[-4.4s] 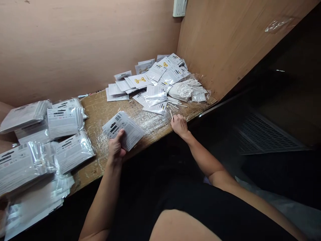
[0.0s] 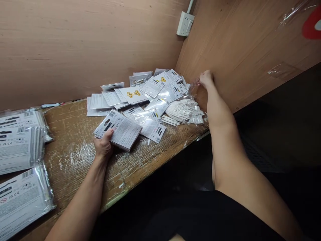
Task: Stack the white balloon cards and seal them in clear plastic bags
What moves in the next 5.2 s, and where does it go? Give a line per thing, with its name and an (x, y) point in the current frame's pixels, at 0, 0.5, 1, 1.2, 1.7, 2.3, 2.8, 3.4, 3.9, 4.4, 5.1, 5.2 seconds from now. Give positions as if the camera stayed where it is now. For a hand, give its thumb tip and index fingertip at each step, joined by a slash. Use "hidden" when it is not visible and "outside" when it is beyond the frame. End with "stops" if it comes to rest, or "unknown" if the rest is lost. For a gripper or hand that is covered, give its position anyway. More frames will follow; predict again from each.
stack of white balloon cards: (118, 131) (48, 143) (54, 205) (97, 196) (96, 194) (179, 179) (158, 209) (152, 216) (158, 209) (163, 195) (129, 165) (129, 161)
clear plastic bag: (193, 87) (136, 62) (146, 131) (144, 135) (148, 137) (144, 125) (141, 148) (150, 151) (155, 164) (150, 155) (120, 116) (116, 119)
left hand: (113, 129)/(111, 126) (21, 158)/(25, 162) (38, 225)/(24, 221) (92, 209)/(80, 209) (99, 207)/(93, 196) (141, 138)/(133, 126) (136, 172)/(128, 161) (145, 165)/(138, 165) (151, 172)/(147, 174) (145, 184)/(146, 184) (94, 182)/(109, 183) (97, 183)/(110, 181)
right hand: (201, 72)/(198, 76) (165, 79)/(165, 89) (148, 140)/(149, 143) (144, 148)/(148, 135) (114, 206)/(112, 179) (182, 184)/(181, 173) (167, 210)/(157, 196) (162, 212)/(150, 206) (164, 207)/(154, 201) (166, 193)/(162, 183) (131, 165)/(138, 154) (131, 163)/(139, 151)

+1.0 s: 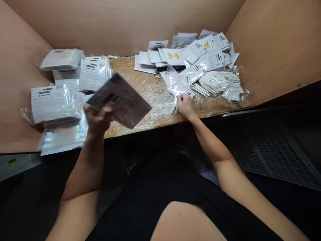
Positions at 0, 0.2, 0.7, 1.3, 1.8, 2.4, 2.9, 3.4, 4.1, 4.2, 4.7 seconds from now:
stack of white balloon cards: (120, 102) (139, 112) (137, 113) (194, 135) (174, 142) (169, 141) (173, 142) (179, 137) (162, 99) (163, 98) (155, 99)
clear plastic bag: (178, 86) (177, 86) (179, 89) (175, 86) (170, 99) (177, 103) (179, 113) (176, 104) (168, 51) (164, 54) (155, 99)
left hand: (115, 105)/(108, 103) (136, 117)/(129, 115) (140, 118)/(134, 116) (170, 96)/(165, 84) (162, 116)/(157, 107) (170, 112)/(164, 111) (175, 115)/(170, 120) (168, 121)/(168, 126) (144, 93)/(147, 107) (145, 95)/(147, 106) (150, 98)/(147, 94)
right hand: (176, 96)/(176, 100) (172, 99)/(178, 91) (145, 127)/(146, 112) (196, 137)/(197, 132) (181, 143)/(174, 136) (178, 140)/(168, 138) (179, 141)/(170, 139) (182, 134)/(179, 132) (164, 100)/(168, 99) (163, 100)/(169, 98) (160, 103)/(161, 92)

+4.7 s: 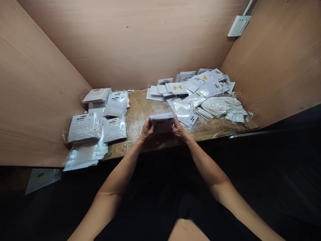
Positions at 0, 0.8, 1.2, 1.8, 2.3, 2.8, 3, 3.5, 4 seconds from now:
stack of white balloon cards: (162, 123) (163, 125) (154, 117) (161, 121) (160, 122) (159, 124) (161, 124) (161, 124) (162, 133)
clear plastic bag: (162, 123) (163, 126) (156, 120) (163, 127) (160, 127) (161, 129) (162, 130) (161, 128) (163, 136)
left hand: (158, 122)/(156, 118) (156, 129)/(154, 128) (156, 125)/(153, 125) (164, 121)/(163, 112) (168, 131)/(170, 119) (168, 135)/(170, 123) (169, 137)/(171, 124) (168, 136)/(172, 124) (156, 153)/(166, 145)
right hand: (167, 125)/(168, 116) (170, 126)/(171, 127) (167, 127)/(167, 118) (177, 135)/(174, 132) (165, 146)/(163, 148) (177, 152)/(177, 155) (175, 154)/(175, 156) (160, 149)/(159, 151) (204, 171)/(202, 167)

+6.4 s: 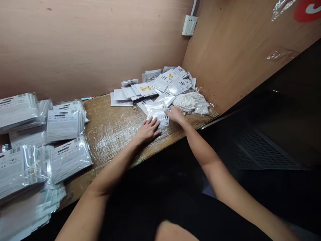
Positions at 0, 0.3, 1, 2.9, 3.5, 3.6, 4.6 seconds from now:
stack of white balloon cards: (160, 115) (152, 109) (136, 123) (134, 109) (159, 111) (159, 111) (150, 114)
left hand: (161, 131)/(161, 122) (158, 127)/(156, 118) (136, 121)/(135, 120) (129, 108)/(127, 108) (150, 122)/(148, 117) (147, 119)/(145, 117) (152, 126)/(150, 122)
right hand: (165, 111)/(169, 110) (155, 107)/(159, 106) (165, 95)/(168, 96) (138, 103)/(143, 97) (169, 128)/(169, 124) (175, 127)/(178, 125) (153, 110)/(160, 109)

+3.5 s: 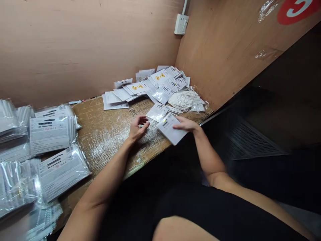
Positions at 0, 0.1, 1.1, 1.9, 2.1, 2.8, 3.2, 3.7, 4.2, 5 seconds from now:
stack of white balloon cards: (157, 112) (157, 112) (148, 115) (124, 110) (128, 109) (125, 107) (130, 117) (158, 132) (134, 114) (134, 112)
left hand: (149, 123)/(146, 119) (145, 120)/(143, 119) (150, 127)/(148, 123) (126, 111)/(123, 111) (126, 111)/(125, 110) (129, 116)/(126, 108) (129, 118)/(128, 112) (153, 131)/(154, 124) (132, 112)/(129, 111) (131, 111)/(124, 111)
right hand: (169, 128)/(167, 123) (174, 127)/(176, 124) (150, 110)/(156, 109) (170, 77)/(173, 73) (168, 68)/(167, 65) unknown

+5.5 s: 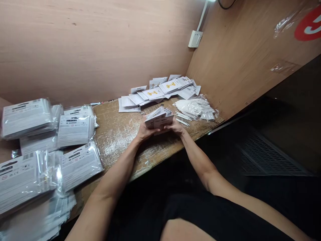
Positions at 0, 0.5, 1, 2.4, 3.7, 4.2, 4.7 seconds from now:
left hand: (157, 129)/(148, 117) (158, 125)/(149, 115) (162, 129)/(147, 112) (160, 130)/(151, 115) (159, 122)/(151, 119) (159, 122)/(151, 119) (157, 120)/(150, 117)
right hand: (163, 127)/(163, 115) (167, 123)/(168, 113) (173, 116)/(167, 106) (178, 109)/(168, 108) (175, 96)/(179, 95) (178, 88)/(183, 93) (183, 97)/(187, 97)

